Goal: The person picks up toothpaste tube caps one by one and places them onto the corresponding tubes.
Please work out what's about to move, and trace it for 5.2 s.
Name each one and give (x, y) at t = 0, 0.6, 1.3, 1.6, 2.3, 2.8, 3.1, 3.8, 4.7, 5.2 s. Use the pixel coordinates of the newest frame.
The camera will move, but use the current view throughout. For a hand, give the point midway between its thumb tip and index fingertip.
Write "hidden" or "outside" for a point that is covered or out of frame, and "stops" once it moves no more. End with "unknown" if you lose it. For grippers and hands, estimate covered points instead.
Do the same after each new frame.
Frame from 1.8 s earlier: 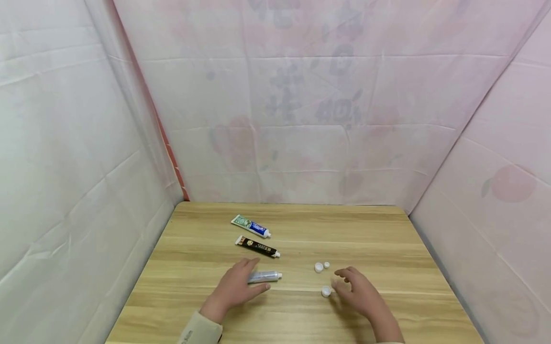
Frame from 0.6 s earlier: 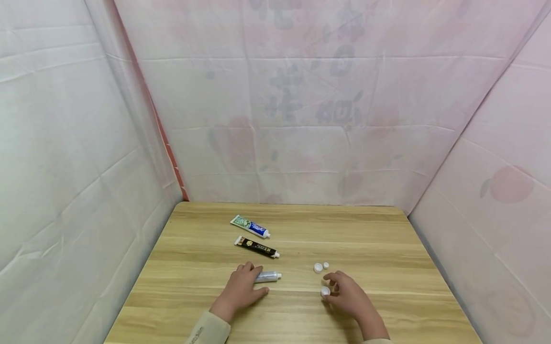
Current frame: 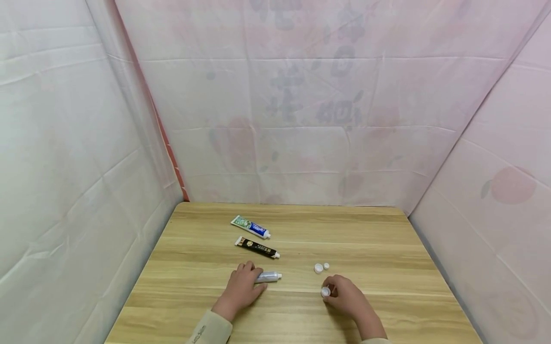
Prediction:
silver toothpaste tube: (265, 277) (265, 277) (262, 266) (265, 266) (275, 270) (281, 275) (287, 279) (290, 282) stops
white toothpaste cap: (325, 291) (326, 289) (325, 285) (325, 285) (324, 280) (320, 279) (317, 280) (309, 283) stops
left hand: (269, 281) (267, 281) (265, 271) (269, 270) (280, 272) (287, 277) (291, 282) (294, 286) stops
right hand: (329, 299) (330, 295) (328, 290) (329, 288) (328, 285) (324, 283) (321, 286) (312, 289) (311, 289) (309, 284)

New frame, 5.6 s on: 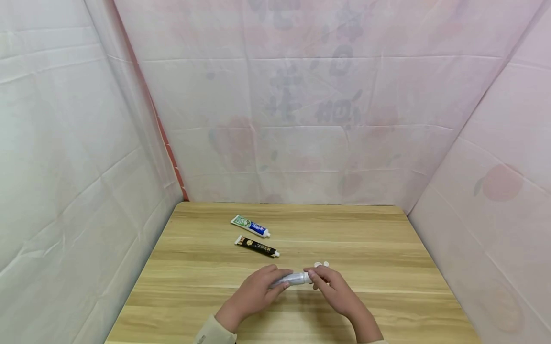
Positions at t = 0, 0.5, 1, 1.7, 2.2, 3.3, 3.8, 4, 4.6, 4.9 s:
right hand: (312, 276) (315, 278) (313, 283) (315, 277) (313, 283) (314, 282) (318, 279) (318, 278) (316, 286) (315, 285)

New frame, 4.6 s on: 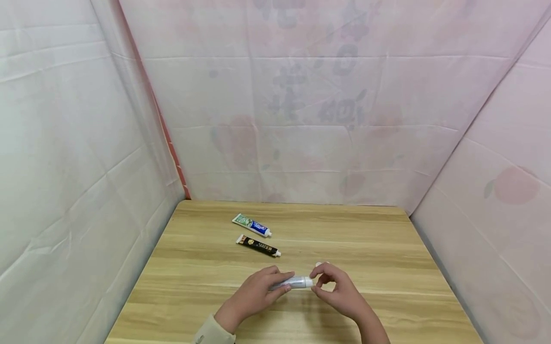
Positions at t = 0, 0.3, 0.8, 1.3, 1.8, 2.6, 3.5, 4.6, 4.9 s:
silver toothpaste tube: (293, 283) (293, 283) (293, 283) (294, 283) (293, 285) (281, 286) (275, 287) stops
white toothpaste cap: (309, 282) (309, 282) (308, 281) (309, 282) (309, 285) (301, 287) (293, 289) stops
left hand: (298, 285) (298, 286) (298, 286) (298, 286) (298, 288) (287, 293) (280, 294) stops
right hand: (317, 287) (316, 285) (316, 285) (314, 286) (313, 287) (322, 288) (324, 289) (331, 282) (333, 278)

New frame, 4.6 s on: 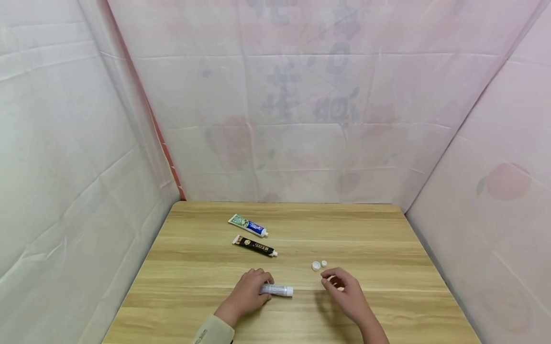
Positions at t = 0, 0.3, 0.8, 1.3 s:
left hand: (278, 295) (279, 294) (280, 286) (275, 268)
right hand: (328, 282) (330, 277) (328, 273) (325, 270)

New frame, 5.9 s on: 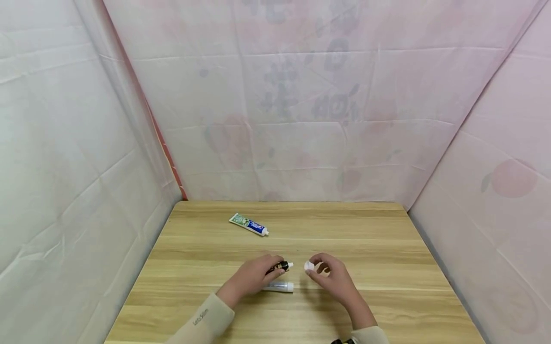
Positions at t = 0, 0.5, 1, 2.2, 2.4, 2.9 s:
white toothpaste cap: (309, 267) (305, 270) (302, 271) stops
left hand: (289, 270) (294, 274) (297, 275) stops
right hand: (313, 270) (309, 273) (305, 274) stops

